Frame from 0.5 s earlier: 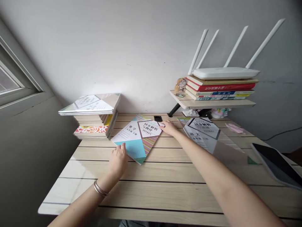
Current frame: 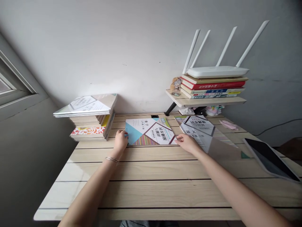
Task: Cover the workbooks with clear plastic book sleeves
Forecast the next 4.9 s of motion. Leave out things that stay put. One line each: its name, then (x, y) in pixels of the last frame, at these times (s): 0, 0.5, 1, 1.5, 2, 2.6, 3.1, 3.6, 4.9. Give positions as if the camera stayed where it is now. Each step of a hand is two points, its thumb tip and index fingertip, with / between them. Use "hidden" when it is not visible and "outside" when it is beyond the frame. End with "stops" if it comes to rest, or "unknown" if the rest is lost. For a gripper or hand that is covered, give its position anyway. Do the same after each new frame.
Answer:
left hand: (126, 137)/(127, 134) (132, 144)/(132, 142) (127, 143)/(128, 146) (125, 143)/(125, 146) (123, 144)/(124, 146) (127, 145)/(128, 144) (127, 144)/(127, 147) (124, 144)/(125, 147) (131, 142)/(133, 134)
right hand: (175, 141)/(176, 139) (155, 141)/(154, 139) (144, 144)/(144, 145) (177, 144)/(175, 145) (179, 145)/(175, 146) (171, 145)/(170, 145) (149, 144)/(149, 147) (178, 143)/(177, 145) (163, 141)/(166, 140)

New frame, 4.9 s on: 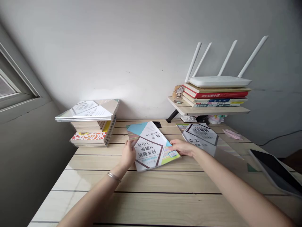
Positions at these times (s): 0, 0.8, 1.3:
teal and white math workbook in clear sleeve: (151, 145) (150, 139) (151, 138)
left hand: (132, 149)/(134, 141) (134, 151)/(137, 150) (138, 159)/(140, 160)
right hand: (165, 149)/(168, 149) (167, 148)/(167, 147) (144, 161)/(143, 162)

